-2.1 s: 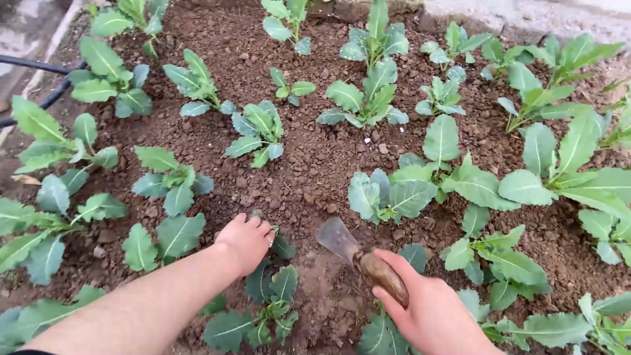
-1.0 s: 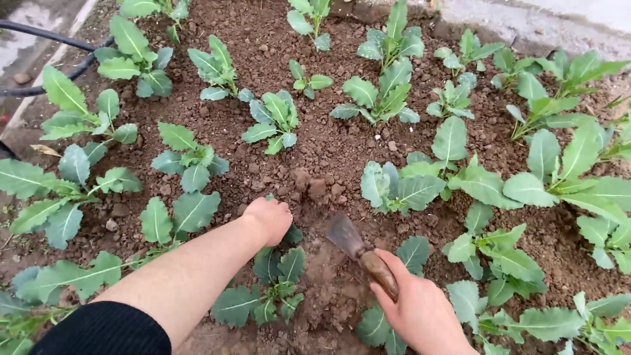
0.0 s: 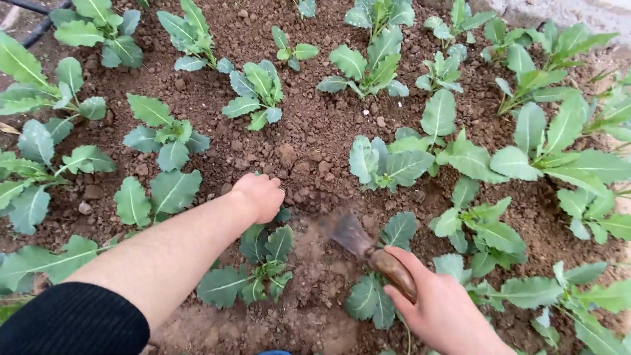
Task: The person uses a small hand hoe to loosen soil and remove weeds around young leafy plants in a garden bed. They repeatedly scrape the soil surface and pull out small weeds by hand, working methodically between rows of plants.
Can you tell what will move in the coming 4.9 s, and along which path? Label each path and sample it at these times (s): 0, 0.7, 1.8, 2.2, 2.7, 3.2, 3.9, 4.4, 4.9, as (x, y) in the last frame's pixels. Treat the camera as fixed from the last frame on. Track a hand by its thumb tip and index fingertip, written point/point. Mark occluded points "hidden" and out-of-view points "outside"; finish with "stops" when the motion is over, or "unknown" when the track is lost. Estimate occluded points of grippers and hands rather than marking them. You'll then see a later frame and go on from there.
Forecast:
small hand hoe with wooden handle: (376, 256) (348, 225) (358, 268) (375, 259) (375, 244) (474, 239) (424, 248) (407, 263) (416, 247)
left hand: (269, 205)/(273, 202) (272, 205)/(274, 202) (278, 216)/(280, 200) (282, 211)/(282, 203) (312, 211)/(311, 214) (405, 280)/(388, 232) (384, 308)/(407, 286) (386, 310)/(403, 298) (381, 308)/(405, 291)
right hand: (388, 290)/(386, 250) (355, 259)/(353, 223) (360, 292)/(364, 256) (403, 299)/(378, 257) (400, 290)/(371, 248) (520, 277)/(494, 248) (477, 288)/(448, 264) (444, 291)/(420, 271) (452, 284)/(430, 254)

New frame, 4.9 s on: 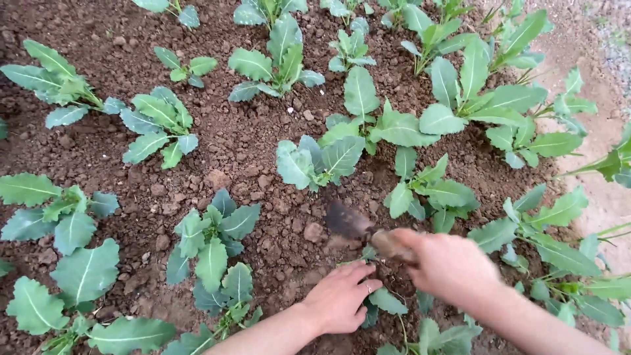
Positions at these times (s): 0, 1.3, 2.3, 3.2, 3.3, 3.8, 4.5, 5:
small hand hoe with wooden handle: (378, 238) (401, 254) (407, 263) (406, 244) (414, 234) (371, 234) (138, 291) (111, 306)
left hand: (365, 309)/(383, 282) (332, 305)/(350, 294) (326, 318)/(343, 303) (346, 321)/(346, 305) (342, 329)/(351, 306) (239, 279)/(258, 250) outside/(75, 297) (67, 352)/(89, 307)
right hand: (421, 263)/(392, 239) (407, 277)/(398, 241) (424, 289)/(404, 254) (434, 272)/(397, 237) (433, 259)/(408, 222) (402, 264)/(378, 223) (139, 318)/(138, 275) (115, 332)/(100, 301)

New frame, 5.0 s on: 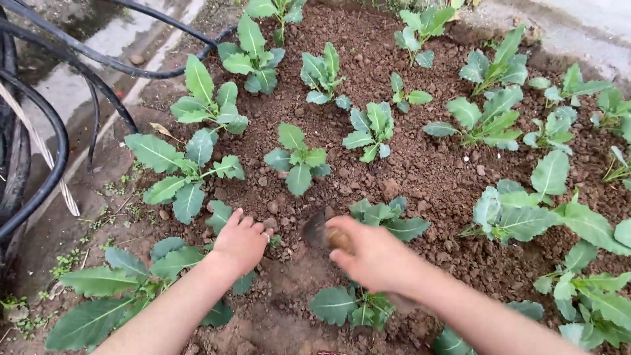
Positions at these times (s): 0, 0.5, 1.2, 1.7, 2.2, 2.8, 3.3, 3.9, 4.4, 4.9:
small hand hoe with wooden handle: (333, 238) (349, 244) (337, 281) (341, 265) (418, 201) (365, 238) (365, 258) (368, 235) (379, 233) (378, 209)
left hand: (253, 250)/(271, 228) (250, 259)/(266, 246) (251, 245)/(256, 253) (250, 248)/(255, 255) (340, 227)/(342, 215) (428, 252)/(411, 234) (414, 247)/(403, 231) (423, 259)/(406, 234) (422, 256)/(410, 246) (424, 260)/(402, 233)
right hand: (335, 257)/(322, 230) (353, 262)/(342, 232) (358, 312)/(337, 274) (368, 292)/(349, 275) (445, 240)/(418, 210) (381, 256)/(363, 239) (400, 281)/(369, 264) (399, 263)/(386, 258) (418, 244)/(375, 226) (405, 229)/(382, 208)

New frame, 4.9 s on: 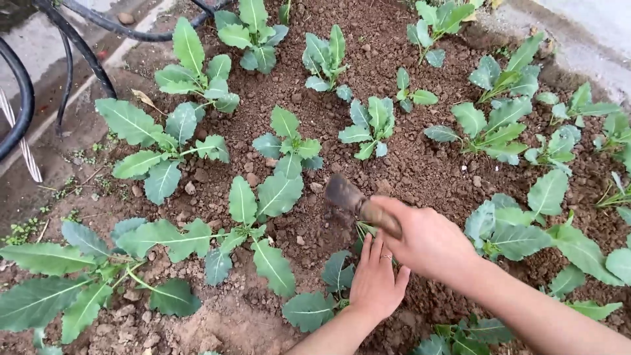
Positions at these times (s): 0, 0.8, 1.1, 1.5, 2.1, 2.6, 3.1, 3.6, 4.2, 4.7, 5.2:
small hand hoe with wooden handle: (365, 208) (327, 222) (316, 226) (314, 228) (356, 266) (332, 282) (307, 305) (270, 299) (313, 267) (223, 233) (213, 247)
left hand: (406, 266)/(387, 235) (239, 268)/(236, 225) (228, 270)/(234, 231) (213, 250)/(224, 230) (257, 290)/(285, 265) (215, 227)/(229, 203) (223, 227)/(228, 221) (233, 225)/(230, 213) (199, 192)/(207, 202) (284, 248)/(275, 225) (278, 260)/(281, 239)
right hand: (391, 233)/(369, 208) (353, 248)/(328, 217) (338, 244)/(318, 214) (344, 243)/(319, 216) (370, 285)/(374, 274) (353, 305)/(345, 284) (347, 329)/(318, 293) (309, 325)/(283, 284) (347, 284)/(322, 280) (254, 243)/(232, 238) (236, 254)/(208, 245)

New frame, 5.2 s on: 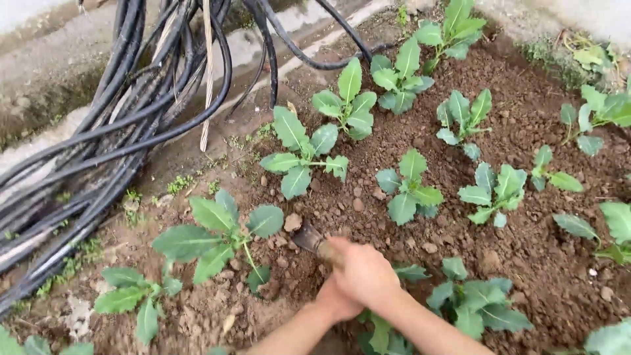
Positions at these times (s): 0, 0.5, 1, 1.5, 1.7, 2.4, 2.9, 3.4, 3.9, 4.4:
small hand hoe with wooden handle: (323, 248) (304, 229) (304, 217) (354, 216) (357, 222) (524, 280) (535, 286) outside (542, 268) (474, 221)
left hand: (368, 284)/(373, 265) (293, 269)/(293, 257) (238, 248)/(231, 244) (360, 287)/(354, 234) (351, 273)/(360, 250) (371, 266)/(374, 229) outside outside outside (473, 263)/(452, 235)
right hand: (343, 264)/(319, 246) (318, 251)/(312, 221) (317, 241)/(305, 218) (371, 238)/(357, 211) (381, 243)/(362, 217) (580, 325)/(532, 278) (586, 321)/(549, 285) outside (578, 292)/(584, 269) (501, 227)/(504, 204)

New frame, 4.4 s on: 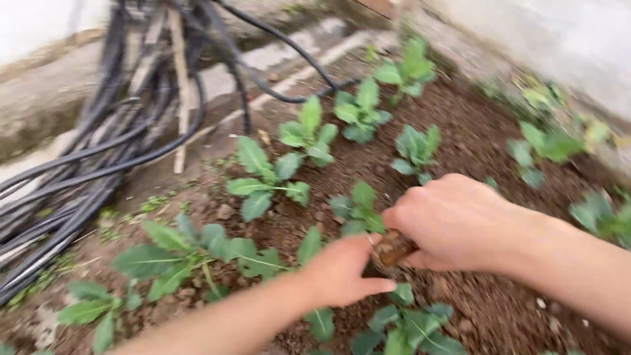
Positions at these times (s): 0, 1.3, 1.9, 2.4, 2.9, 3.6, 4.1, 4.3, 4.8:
small hand hoe with wooden handle: (391, 249) (191, 167) (180, 178) (171, 160) (144, 130) (148, 138) (98, 159) (122, 205) (84, 199)
left hand: (394, 288)/(383, 262) (223, 276)/(212, 254) (219, 259)/(202, 246) (193, 253)/(190, 277) (195, 246)/(187, 251) (192, 252)/(193, 255) (211, 271)/(205, 254) (207, 273)/(203, 256) (199, 272)/(198, 258)
right hand: (412, 256)/(416, 235) (170, 195)/(186, 196) (173, 199)/(178, 202) (169, 175)/(166, 177) (138, 154)/(146, 160) (144, 156)/(138, 158) (97, 186)/(110, 189) (128, 231)/(136, 230) (103, 225)/(101, 221)

